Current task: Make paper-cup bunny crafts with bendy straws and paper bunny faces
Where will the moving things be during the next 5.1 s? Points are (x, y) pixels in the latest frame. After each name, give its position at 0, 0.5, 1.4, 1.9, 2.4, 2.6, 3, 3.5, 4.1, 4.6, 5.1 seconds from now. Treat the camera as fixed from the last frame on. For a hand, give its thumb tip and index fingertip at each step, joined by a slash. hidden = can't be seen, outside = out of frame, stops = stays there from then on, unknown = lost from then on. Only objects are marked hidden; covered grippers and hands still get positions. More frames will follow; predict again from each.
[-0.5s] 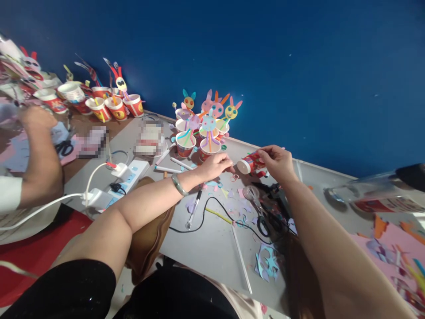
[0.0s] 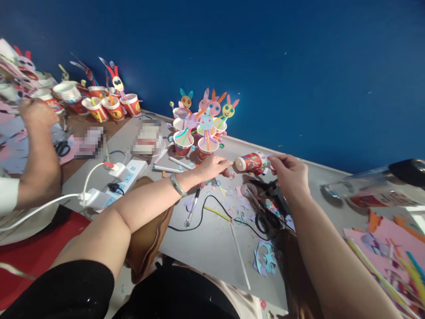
small pink paper circle: hidden (240, 185) (238, 188) (241, 191) (240, 188) (239, 187) (240, 188) (237, 188) stops
left hand: (234, 161)/(226, 173) (242, 187)/(240, 186) (238, 186)/(236, 188) (235, 184)/(231, 180) (235, 184)/(235, 183) (237, 185)/(234, 185) (238, 189)/(239, 188) (236, 190)/(233, 192) (231, 193)/(230, 194) (235, 192)/(234, 192) (238, 193)/(234, 193)
right hand: (268, 155)/(268, 161) (242, 182)/(240, 191) (237, 188)/(238, 192) (245, 181)/(240, 187) (240, 189)/(241, 182) (239, 189)/(241, 187) (243, 185)/(244, 187) (236, 188)/(237, 192) (233, 192)/(234, 195) (240, 199)/(235, 196) (239, 199)/(234, 196)

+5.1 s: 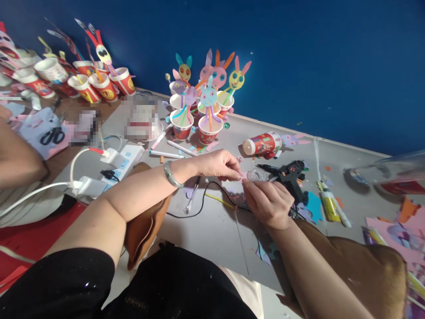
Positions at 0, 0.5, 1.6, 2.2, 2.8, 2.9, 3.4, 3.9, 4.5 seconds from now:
small pink paper circle: (242, 177) (234, 163) hidden hidden (232, 166) (233, 165) hidden hidden hidden
left hand: (243, 179)/(238, 179) (229, 165)/(231, 167) (227, 164)/(234, 165) (230, 167)/(233, 166) (229, 167)/(233, 168) (230, 166)/(233, 166) (224, 172)/(228, 175) (218, 173)/(223, 175) (229, 176)/(234, 174)
right hand: (244, 186)/(239, 182) (224, 193)/(218, 188) (221, 199)/(218, 202) (224, 201)/(221, 203) (230, 180)/(228, 182) (228, 185)/(224, 183) (220, 197)/(216, 199) (224, 182)/(223, 186) (233, 178)/(234, 184)

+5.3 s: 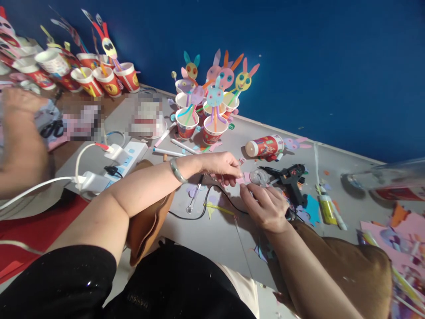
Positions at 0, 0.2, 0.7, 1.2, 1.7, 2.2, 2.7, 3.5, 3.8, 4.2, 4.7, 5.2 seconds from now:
small pink paper circle: (240, 181) (240, 180) (238, 181) (234, 186) (233, 186) hidden hidden hidden hidden hidden hidden hidden
left hand: (243, 176)/(237, 181) (242, 174)/(237, 180) (240, 178)/(236, 182) (226, 174)/(228, 176) (222, 178)/(225, 180) (222, 182)/(221, 189) (221, 179)/(219, 186) (221, 190)/(223, 191) (216, 203)/(219, 197) (219, 198)/(220, 196) (249, 124)/(237, 140) (248, 122)/(234, 140)
right hand: (244, 189)/(238, 189) (242, 189)/(238, 188) (243, 185)/(239, 184) (234, 183)/(237, 190) (234, 185)/(237, 189) (238, 199)/(235, 193) (235, 197)/(233, 192) (293, 182)/(300, 184) (340, 188)/(349, 187) (378, 197)/(387, 196) (339, 172)/(348, 180) (209, 183)/(204, 183)

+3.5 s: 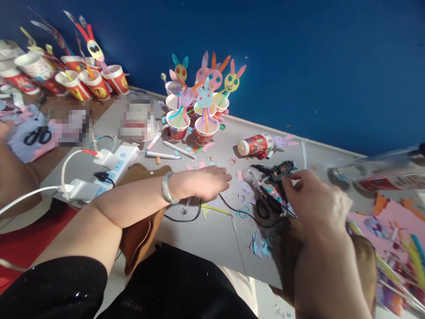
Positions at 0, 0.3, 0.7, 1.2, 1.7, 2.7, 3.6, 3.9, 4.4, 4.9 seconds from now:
black and clear pen: (186, 206) (186, 206) (186, 206) (186, 206) (189, 195) (272, 194) (259, 196) stops
left hand: (215, 190)/(217, 190) (211, 203)/(213, 197) (213, 198)/(214, 196) (237, 124)/(227, 140) (236, 123)/(223, 140) (213, 191)/(215, 195) (208, 190)/(217, 192) stops
right hand: (282, 178)/(289, 180) (325, 182)/(334, 181) (360, 188)/(367, 187) (324, 167)/(332, 174) (202, 184)/(198, 183) (246, 187)/(250, 187) (236, 188)/(237, 190) stops

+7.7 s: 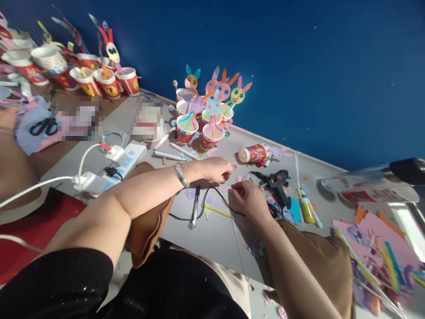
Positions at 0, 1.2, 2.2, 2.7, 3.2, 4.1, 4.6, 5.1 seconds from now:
red paper cup with pink bunny face on green straws: (254, 154) (254, 154) (254, 154) (254, 155) (252, 156) (256, 175) (255, 179) (253, 181)
left hand: (221, 179)/(224, 181) (227, 179)/(226, 181) (221, 186)/(219, 187) (225, 178)/(224, 180) (246, 172)/(247, 137) (260, 192)/(260, 155) (258, 196)/(262, 164) (259, 176)/(257, 159)
right hand: (231, 187)/(233, 190) (236, 195)/(231, 195) (245, 189)/(245, 194) (266, 153)/(267, 155) (262, 168)/(261, 169) (270, 186)/(272, 185) (268, 186)/(269, 188) (272, 183)/(272, 186)

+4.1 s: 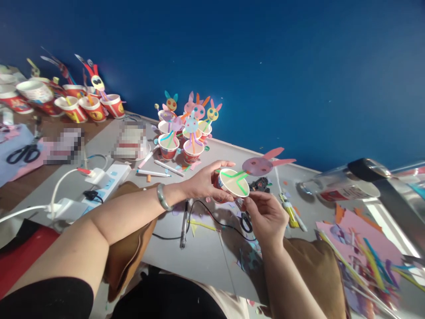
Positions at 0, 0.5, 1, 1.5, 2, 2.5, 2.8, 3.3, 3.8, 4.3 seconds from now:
red paper cup with pink bunny face on green straws: (231, 186) (231, 190) (230, 192) (228, 194) (227, 194) (229, 198) (233, 201) (235, 203) (232, 202) (224, 183)
left hand: (235, 203)/(235, 166) (234, 206)/(237, 174) (231, 187)/(233, 170) (227, 187)/(230, 178) (230, 194)/(229, 190) (229, 192)/(232, 188) (234, 198)/(235, 192) (234, 198)/(236, 196) (233, 196)/(236, 189) (231, 176)/(227, 173)
right hand: (245, 195)/(247, 194) (244, 195)/(246, 197) (247, 192)/(249, 195) (240, 198)/(240, 199) (238, 201)/(238, 202) (219, 206)/(227, 187) (222, 206)/(228, 189) (224, 205)/(231, 188) (223, 205)/(229, 187) (227, 202)/(230, 181)

